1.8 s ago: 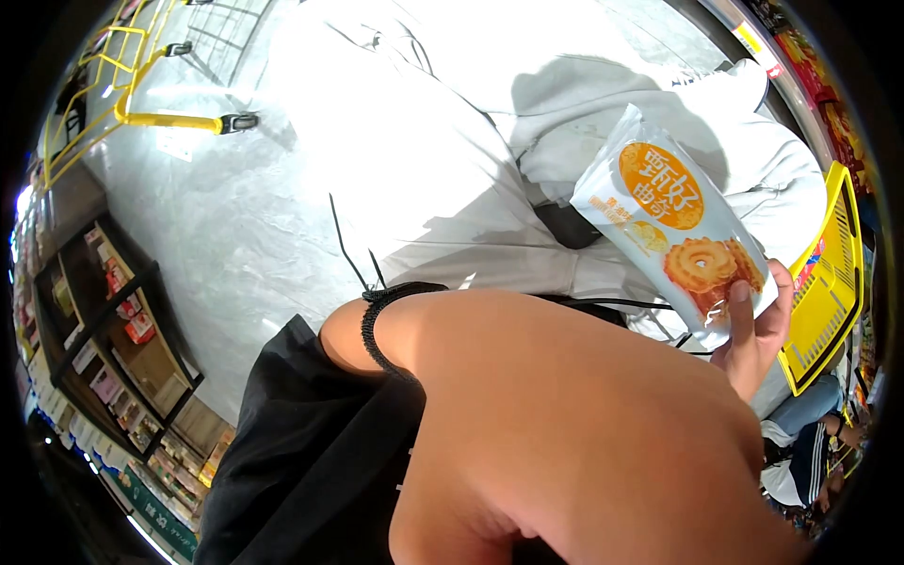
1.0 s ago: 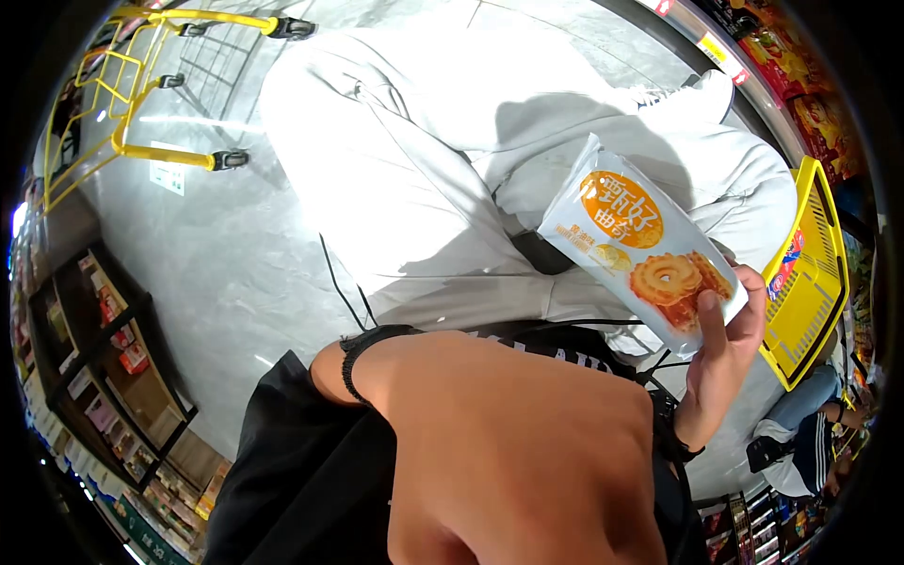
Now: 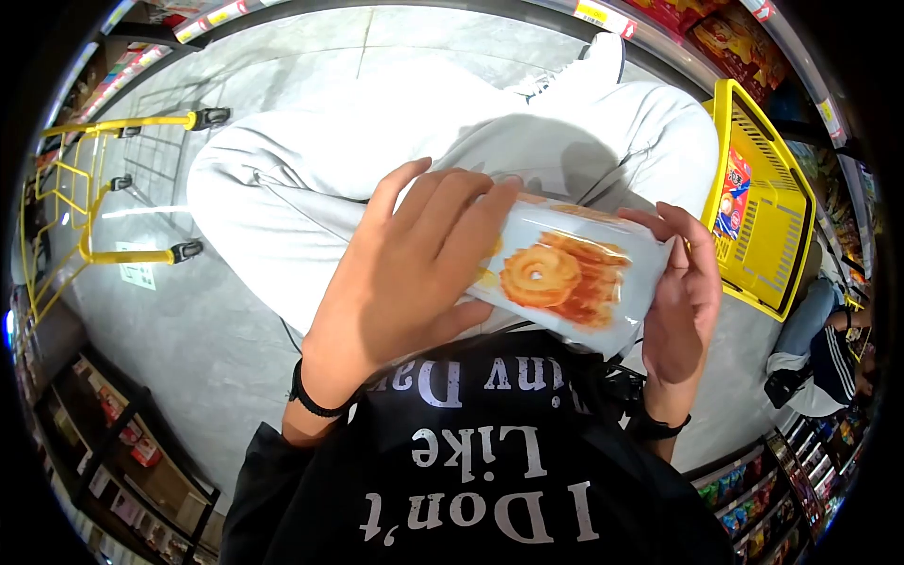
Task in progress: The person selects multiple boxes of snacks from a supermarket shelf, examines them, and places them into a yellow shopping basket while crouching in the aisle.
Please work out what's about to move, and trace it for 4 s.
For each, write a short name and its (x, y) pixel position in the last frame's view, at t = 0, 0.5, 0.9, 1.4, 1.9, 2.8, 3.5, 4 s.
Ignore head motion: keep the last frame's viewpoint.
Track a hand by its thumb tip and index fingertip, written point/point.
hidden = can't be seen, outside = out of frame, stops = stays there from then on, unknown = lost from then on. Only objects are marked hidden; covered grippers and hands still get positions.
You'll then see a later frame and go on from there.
white cookie pack with orange label: (554, 268) (406, 265) (453, 228) (786, 239) (818, 258) (770, 234) (750, 221) (756, 228)
left hand: (475, 300)/(518, 181) (476, 328)/(450, 197) (492, 357)/(483, 251) (537, 316)/(541, 241) (506, 286)/(517, 234) (399, 256)/(391, 208) (261, 214)/(257, 215) (263, 219)/(251, 214)
right hand: (648, 268)/(663, 204) (662, 420)/(651, 273) (572, 381)/(613, 239) (783, 250)/(780, 225) (824, 262)/(813, 249) (772, 219)/(766, 218) (750, 214)/(750, 215) (761, 214)/(764, 218)

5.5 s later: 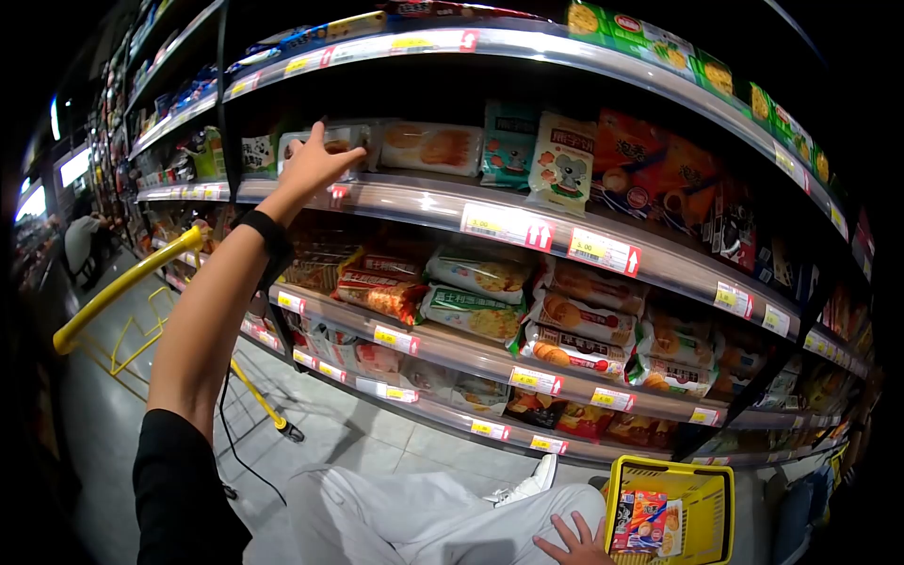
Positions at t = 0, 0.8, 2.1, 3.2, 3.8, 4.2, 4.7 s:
white cookie pack with brown label: (328, 147) (328, 148) (376, 276) (483, 542) (477, 548) stops
left hand: (363, 146)/(319, 123) (343, 153)/(326, 132) (384, 349)/(351, 264) outside/(439, 511) outside/(424, 504) outside/(424, 504) (450, 564)/(423, 499)
right hand: outside/(538, 541) outside/(538, 540) outside/(537, 537) (524, 553)/(513, 535) (546, 539)/(510, 543) (552, 533)/(516, 532) (550, 535)/(513, 533)

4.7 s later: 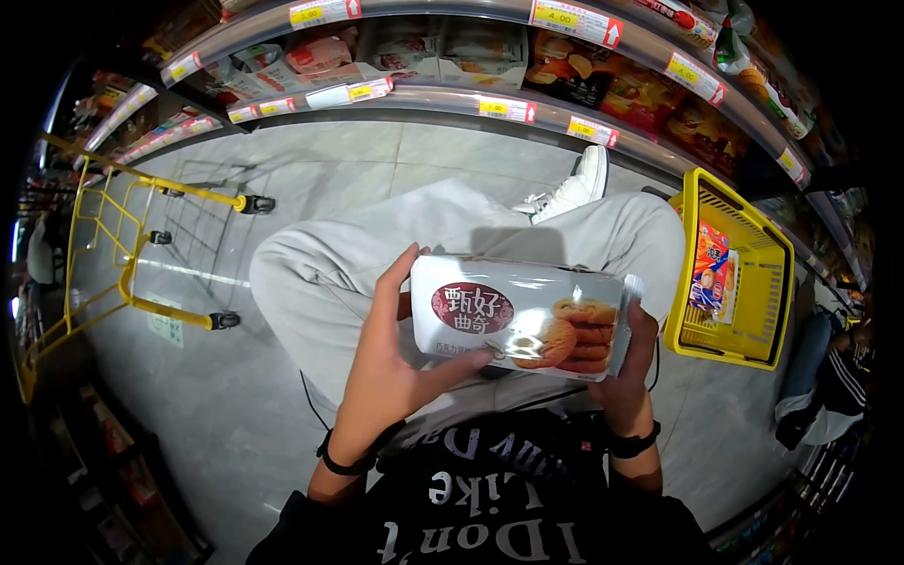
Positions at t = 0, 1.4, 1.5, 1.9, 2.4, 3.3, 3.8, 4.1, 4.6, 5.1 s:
white cookie pack with brown label: (520, 318) (497, 325) (497, 325) (505, 336) (500, 347) (533, 420) (553, 394) (546, 346) (518, 306) (510, 306)
left hand: (485, 356)/(417, 242) (474, 331)/(422, 249) (477, 328)/(421, 250) (464, 330)/(410, 250) (422, 348)/(424, 302) (424, 429)/(431, 373) (457, 403)/(464, 355) (463, 356)/(465, 310) (441, 312)/(447, 278) (434, 312)/(441, 276)
right hand: (634, 294)/(573, 280) (575, 331)/(534, 297) (578, 329)/(532, 296) (589, 331)/(548, 311) (605, 356)/(593, 298) (577, 467)/(659, 339) (594, 436)/(656, 336) (590, 398)/(642, 294) (562, 354)/(607, 259) (555, 355)/(598, 259)

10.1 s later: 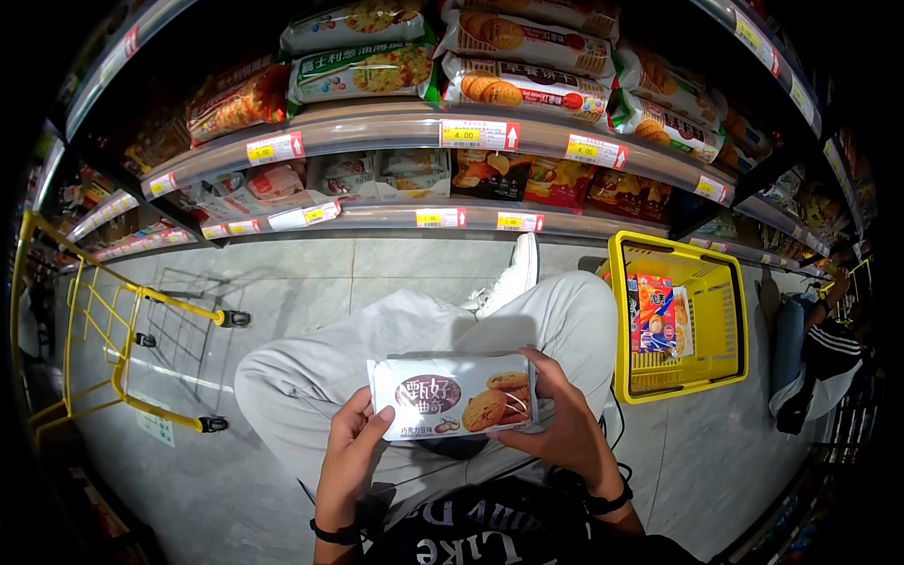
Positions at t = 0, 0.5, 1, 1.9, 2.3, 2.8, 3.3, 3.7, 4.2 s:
white cookie pack with brown label: (452, 397) (450, 394) (421, 381) (351, 427) (336, 434) (635, 333) (693, 312) stops
left hand: (391, 406)/(399, 383) (389, 404)/(399, 383) (359, 393)/(373, 375) (376, 414)/(379, 385) (395, 423)/(396, 389) (396, 413)/(407, 386) (400, 408)/(410, 382) (400, 410)/(406, 384) (306, 387)/(300, 363)
right hand: (496, 433)/(519, 352) (496, 431)/(519, 349) (573, 427)/(587, 338) (523, 427)/(505, 340) (512, 435)/(487, 352) (672, 357)/(693, 315) (701, 314)/(718, 309) (683, 329)/(699, 317) (674, 315)/(684, 287)

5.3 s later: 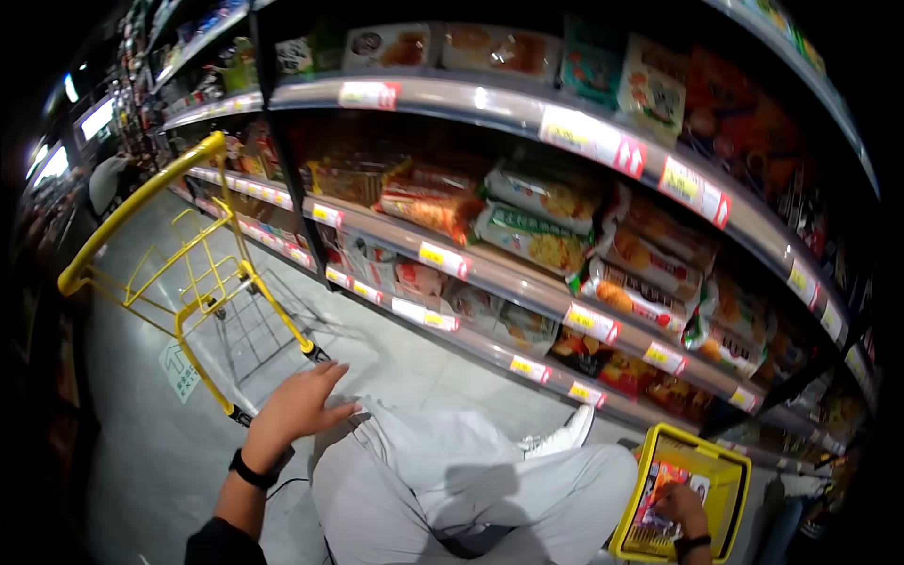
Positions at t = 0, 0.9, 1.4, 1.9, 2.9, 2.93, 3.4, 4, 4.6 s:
cream koala biscuit bag: (651, 88) (651, 88) (651, 88) (651, 88) (656, 88) (657, 89) (651, 83) (647, 77) (635, 52)

